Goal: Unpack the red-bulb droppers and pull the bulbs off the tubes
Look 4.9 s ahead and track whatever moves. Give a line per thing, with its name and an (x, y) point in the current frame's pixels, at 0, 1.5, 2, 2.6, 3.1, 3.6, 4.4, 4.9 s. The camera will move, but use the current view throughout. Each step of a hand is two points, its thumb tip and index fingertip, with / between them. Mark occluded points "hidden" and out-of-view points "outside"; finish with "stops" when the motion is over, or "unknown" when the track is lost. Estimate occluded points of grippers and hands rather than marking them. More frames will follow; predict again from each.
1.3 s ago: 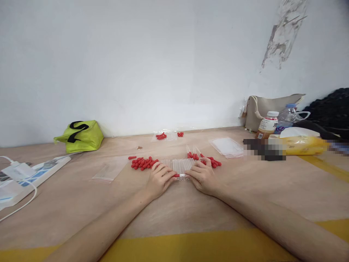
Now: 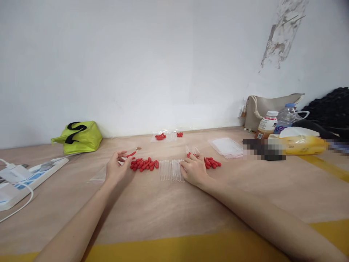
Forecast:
red rubber bulb: hidden hidden hidden (173, 176) (175, 177) (177, 181) (177, 184) (158, 179)
clear dropper tube: hidden hidden (179, 141) (184, 175) (183, 177) (183, 181) (184, 183) (199, 173)
left hand: (131, 157)/(127, 152) (189, 154)/(186, 157) (181, 149)/(178, 150) (170, 177)/(171, 176) (175, 180)/(177, 172) (172, 179)/(175, 181) (170, 181)/(175, 184) (154, 177)/(163, 176)
right hand: (182, 165)/(182, 167) (208, 158)/(207, 162) (208, 159)/(206, 161) (190, 176)/(188, 171) (187, 177)/(183, 176) (187, 180)/(185, 180) (189, 182)/(188, 184) (200, 173)/(199, 176)

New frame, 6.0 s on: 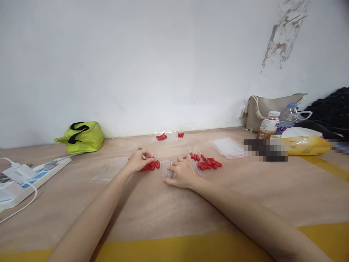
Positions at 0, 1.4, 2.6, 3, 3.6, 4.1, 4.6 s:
red rubber bulb: hidden hidden (186, 176) (185, 180) (201, 167) (213, 149) (210, 154)
clear dropper tube: hidden hidden (180, 176) (179, 180) (164, 167) (168, 166) (169, 172)
left hand: (154, 158)/(150, 158) (163, 164)/(164, 164) (176, 177)/(178, 177) (174, 179)/(176, 180) (161, 171)/(165, 167) (166, 168)/(170, 165) (172, 177)/(173, 171)
right hand: (164, 180)/(169, 172) (196, 156)/(201, 165) (188, 178)/(186, 174) (190, 179)/(188, 180) (203, 162)/(199, 162) (216, 151)/(216, 150) (211, 152)/(212, 155)

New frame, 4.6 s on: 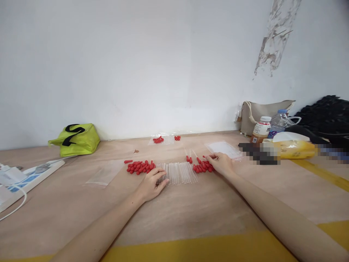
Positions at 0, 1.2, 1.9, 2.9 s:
red rubber bulb: hidden (197, 149) (183, 179) (195, 169)
clear dropper tube: hidden (191, 147) (177, 180) (159, 169)
left hand: (168, 180)/(169, 174) (163, 175)/(165, 164) (175, 182)/(177, 179) (158, 172)/(163, 167)
right hand: (206, 156)/(207, 159) (198, 150)/(200, 153) (184, 180)/(184, 179) (200, 164)/(194, 161)

